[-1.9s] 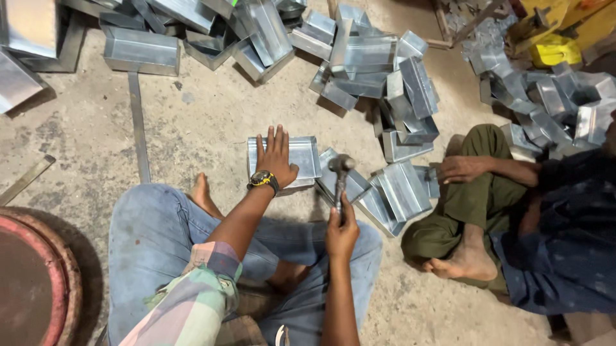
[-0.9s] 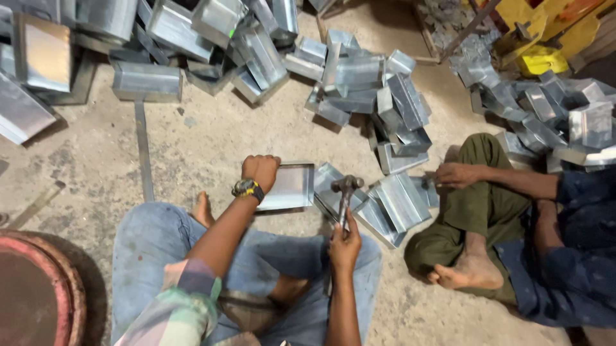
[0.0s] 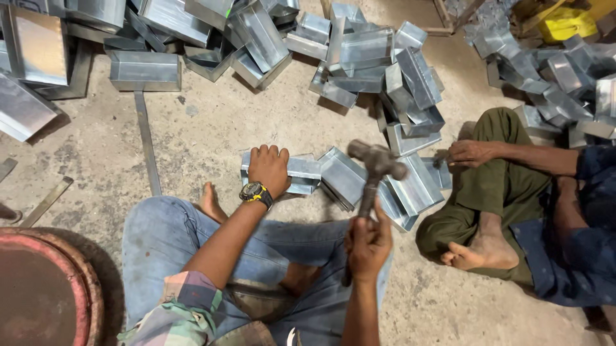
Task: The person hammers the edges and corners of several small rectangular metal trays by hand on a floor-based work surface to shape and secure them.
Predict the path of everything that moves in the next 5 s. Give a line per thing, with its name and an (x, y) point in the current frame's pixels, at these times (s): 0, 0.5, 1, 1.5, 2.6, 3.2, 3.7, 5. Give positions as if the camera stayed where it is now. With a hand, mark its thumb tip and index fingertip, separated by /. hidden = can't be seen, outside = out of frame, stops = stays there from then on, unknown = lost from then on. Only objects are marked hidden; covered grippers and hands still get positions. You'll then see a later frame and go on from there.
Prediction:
ball-peen hammer: (371, 187) (341, 177) (353, 175) (343, 182) (302, 183) (322, 186) (410, 168) (324, 184)
rectangular sheet-metal tray: (281, 171) (281, 169) (282, 170) (283, 174) (304, 165) (299, 170) stops
left hand: (281, 171)/(282, 161) (285, 170)/(282, 159) (289, 173)/(283, 158) (285, 171)/(284, 159) (281, 180)/(272, 164) (275, 179)/(269, 158) (269, 180)/(268, 163) (275, 180)/(271, 162)
right hand: (360, 219)/(376, 198) (349, 197)/(358, 181) (351, 202)/(360, 179) (344, 211)/(351, 189) (307, 218)/(312, 191) (326, 218)/(334, 193) (383, 199)/(403, 176) (326, 216)/(332, 190)

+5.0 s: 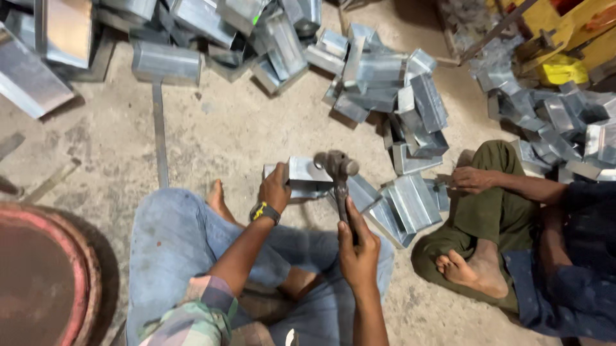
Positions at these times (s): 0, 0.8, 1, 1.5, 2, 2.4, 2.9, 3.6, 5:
ball-peen hammer: (341, 190) (392, 190) (333, 187) (310, 184) (311, 180) (364, 183) (383, 191) (356, 190) (320, 180)
rectangular sheet-metal tray: (312, 176) (299, 215) (295, 213) (289, 216) (289, 216) (300, 215) (287, 178) (286, 177) (323, 172)
left hand: (285, 182)/(283, 163) (287, 197)/(295, 202) (286, 197)/(296, 202) (287, 198)/(302, 203) (291, 201)/(302, 202) (294, 205)/(302, 202) (290, 172)/(292, 168) (288, 170)/(291, 163) (289, 184)/(281, 169)
right hand: (340, 221)/(348, 197) (368, 222)/(390, 204) (336, 213)/(343, 191) (321, 217)/(325, 192) (320, 202)/(320, 177) (360, 215)/(373, 188) (379, 232)/(395, 207) (350, 219)/(363, 199) (318, 213)/(325, 190)

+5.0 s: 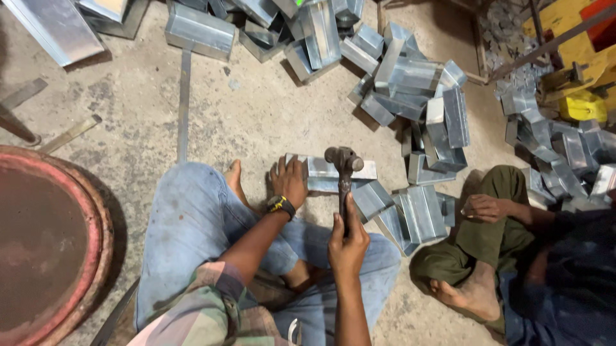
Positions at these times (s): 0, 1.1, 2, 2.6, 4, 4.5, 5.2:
ball-peen hammer: (345, 185) (394, 214) (420, 189) (394, 199) (373, 205) (380, 219) (375, 217)
rectangular sheet-metal tray: (341, 175) (331, 163) (308, 174) (310, 170) (325, 172) outside hidden
left hand: (304, 182)/(299, 165) (305, 158)/(307, 152) (310, 171)/(315, 166) (311, 171)/(315, 167) (310, 189)/(305, 172) outside (300, 157)/(287, 145)
right hand: (338, 217)/(349, 196) (385, 238)/(401, 220) (409, 225)/(422, 208) (383, 233)/(399, 215) (360, 232)/(376, 216) (363, 231)/(377, 223) (361, 232)/(374, 222)

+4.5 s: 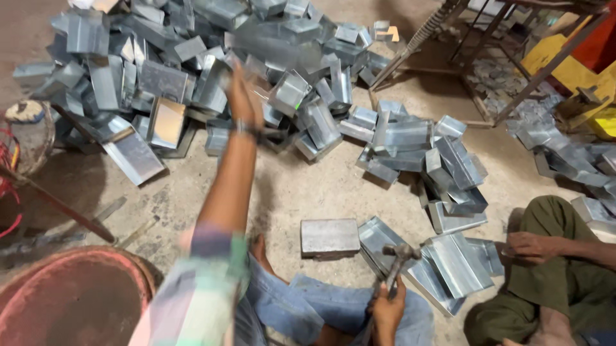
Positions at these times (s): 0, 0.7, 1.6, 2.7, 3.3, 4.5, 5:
ball-peen hammer: (394, 272) (387, 269) (430, 293) (422, 296) (430, 301) (402, 276) (404, 245)
rectangular sheet-metal tray: (385, 245) (385, 245) (386, 237) (333, 224) (327, 234) (317, 228) (320, 219)
left hand: (240, 78)/(240, 84) (311, 222)/(300, 214) (378, 238)/(380, 234) (355, 247)/(362, 245) (310, 224)/(310, 225) (299, 224)/(287, 211) (329, 227)/(319, 196)
right hand: (379, 286)/(393, 277) (374, 286)/(388, 275) (401, 306)/(427, 306) (402, 312)/(423, 307) (410, 316)/(432, 309) (392, 300)/(408, 286) (377, 276)/(400, 260)

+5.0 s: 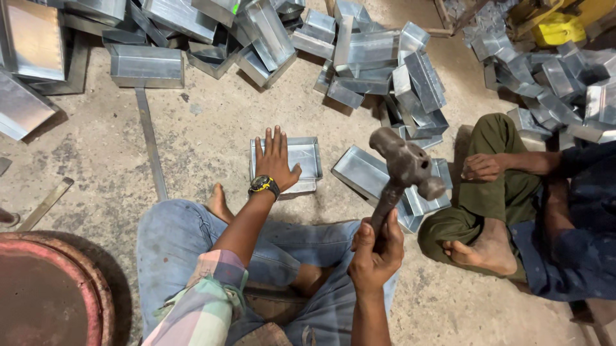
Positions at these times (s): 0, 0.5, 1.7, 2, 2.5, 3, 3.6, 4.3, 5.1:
ball-peen hammer: (393, 192) (362, 186) (356, 193) (384, 195) (351, 185) (368, 189) (337, 189) (362, 183) (336, 195)
rectangular sheet-metal tray: (286, 160) (283, 159) (281, 159) (283, 158) (286, 156) (282, 178) stops
left hand: (297, 167)/(281, 132) (294, 170)/(280, 132) (293, 169)/(276, 132) (295, 169)/(279, 132) (296, 171)/(281, 134) (292, 193)/(281, 152) (279, 161)/(279, 156) (284, 177)/(283, 165) (282, 173)/(282, 164)
right hand: (364, 229)/(388, 210) (351, 223)/(366, 203) (345, 220)/(362, 201) (357, 221)/(381, 200) (340, 217)/(355, 197) (351, 222)/(368, 201) (336, 218)/(344, 201) (350, 208)/(363, 187) (336, 223)/(340, 208)

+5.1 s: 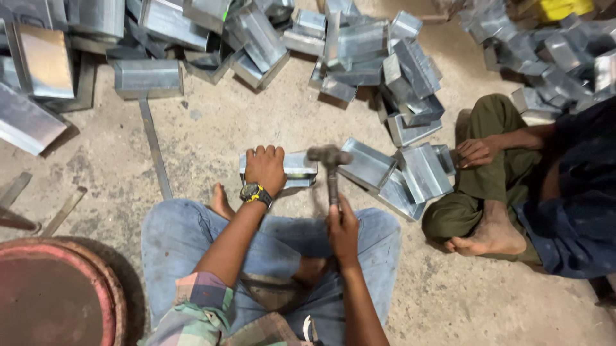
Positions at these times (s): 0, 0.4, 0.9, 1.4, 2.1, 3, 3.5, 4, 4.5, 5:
ball-peen hammer: (332, 180) (370, 165) (306, 177) (366, 170) (343, 162) (319, 171) (310, 173) (298, 174) (334, 169) (354, 179)
rectangular sheet-metal tray: (278, 166) (307, 164) (314, 160) (283, 167) (314, 165) (311, 164) (308, 160) (312, 155) (280, 172) (285, 163)
left hand: (279, 163)/(279, 155) (282, 175)/(275, 161) (285, 177)/(280, 165) (283, 161)/(285, 151) (276, 180)/(271, 166) (279, 177)/(272, 163) (274, 173)/(270, 163) (271, 169)/(266, 155) (279, 161)/(280, 155) (267, 165)/(269, 156)
right hand: (334, 206)/(337, 192) (356, 214)/(364, 186) (312, 211)/(316, 191) (363, 204)/(368, 187) (309, 195)/(321, 166) (314, 200)/(322, 175) (304, 202)/(310, 176) (305, 201)/(313, 176) (335, 203)/(347, 176) (352, 209)/(365, 186)

